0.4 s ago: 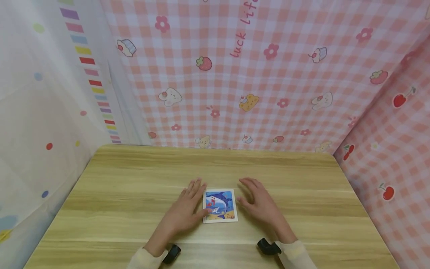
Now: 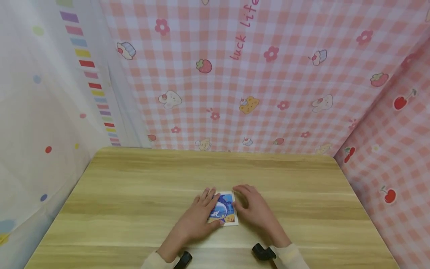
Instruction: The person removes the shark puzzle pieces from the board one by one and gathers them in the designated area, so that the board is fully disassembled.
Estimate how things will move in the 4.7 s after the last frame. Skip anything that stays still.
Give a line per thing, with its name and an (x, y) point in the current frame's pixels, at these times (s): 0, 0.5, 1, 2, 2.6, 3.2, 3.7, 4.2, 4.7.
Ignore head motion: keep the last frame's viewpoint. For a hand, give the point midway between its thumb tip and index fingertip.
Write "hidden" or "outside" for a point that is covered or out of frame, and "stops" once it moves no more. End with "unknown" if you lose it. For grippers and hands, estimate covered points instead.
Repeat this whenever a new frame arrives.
light blue corner puzzle piece with shark fin: (228, 199) (228, 199) (228, 198) (228, 198) (228, 199) (242, 192) (258, 187) (272, 186) (285, 187)
right hand: (231, 193) (228, 195) (227, 198) (227, 197) (228, 196) (242, 187) (257, 183) (271, 182) (283, 183)

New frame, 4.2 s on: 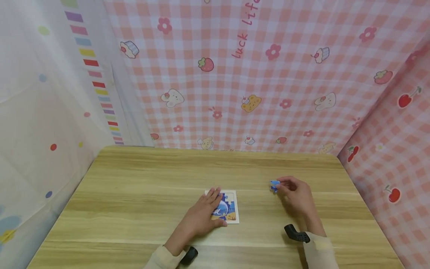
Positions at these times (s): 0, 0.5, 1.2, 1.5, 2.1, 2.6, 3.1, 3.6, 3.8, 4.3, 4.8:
light blue corner puzzle piece with shark fin: (275, 185) (288, 186) (291, 191) stops
right hand: (274, 181) (286, 182) (289, 185) (289, 185) (281, 182) (256, 184) (237, 187) (226, 192) (223, 194) stops

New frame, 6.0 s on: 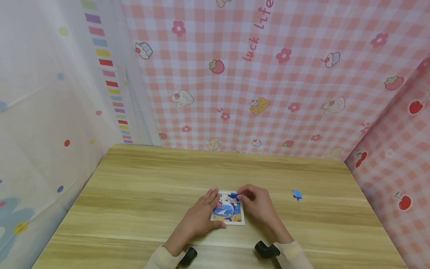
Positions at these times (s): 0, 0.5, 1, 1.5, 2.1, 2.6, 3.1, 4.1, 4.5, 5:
dark blue puzzle piece with shark back: (233, 196) (247, 194) (263, 191) (276, 192) (280, 192) stops
right hand: (236, 192) (249, 190) (265, 187) (277, 188) (281, 187) (279, 187) (276, 186) (244, 189) (231, 192) (221, 195)

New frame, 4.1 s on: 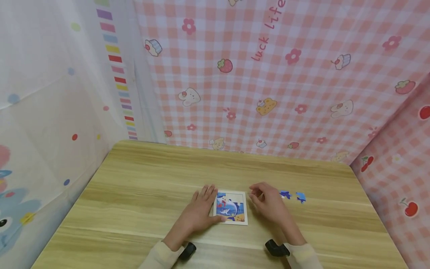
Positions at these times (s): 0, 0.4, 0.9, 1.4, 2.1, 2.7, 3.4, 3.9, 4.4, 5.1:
blue and white corner puzzle piece with shark snout: (221, 197) (221, 197) (221, 197) (221, 197) (220, 197) (221, 196) (223, 195) (237, 194) (251, 193) (272, 191)
right hand: (247, 189) (235, 192) (224, 194) (223, 195) (222, 194) (221, 194) (224, 191) (238, 189) (252, 188) (272, 185)

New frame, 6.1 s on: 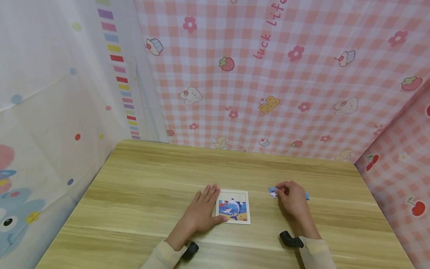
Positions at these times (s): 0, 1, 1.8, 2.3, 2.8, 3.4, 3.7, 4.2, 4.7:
blue edge puzzle piece with shark body: (242, 207) (242, 207) (242, 207) (243, 207) (242, 206) (244, 205) (252, 203) (269, 201) (285, 200)
right hand: (272, 186) (256, 191) (241, 202) (242, 202) (242, 203) (245, 201) (251, 200) (270, 197) (284, 196)

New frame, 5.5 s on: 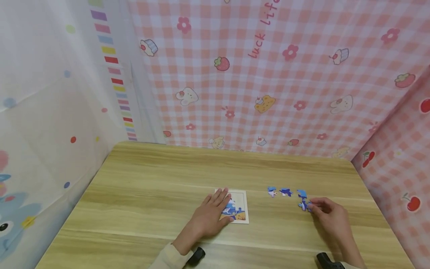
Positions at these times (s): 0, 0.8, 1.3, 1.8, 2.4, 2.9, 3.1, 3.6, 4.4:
right hand: (303, 199) (302, 201) (292, 198) (270, 199) (252, 197) (237, 198) (233, 200) stops

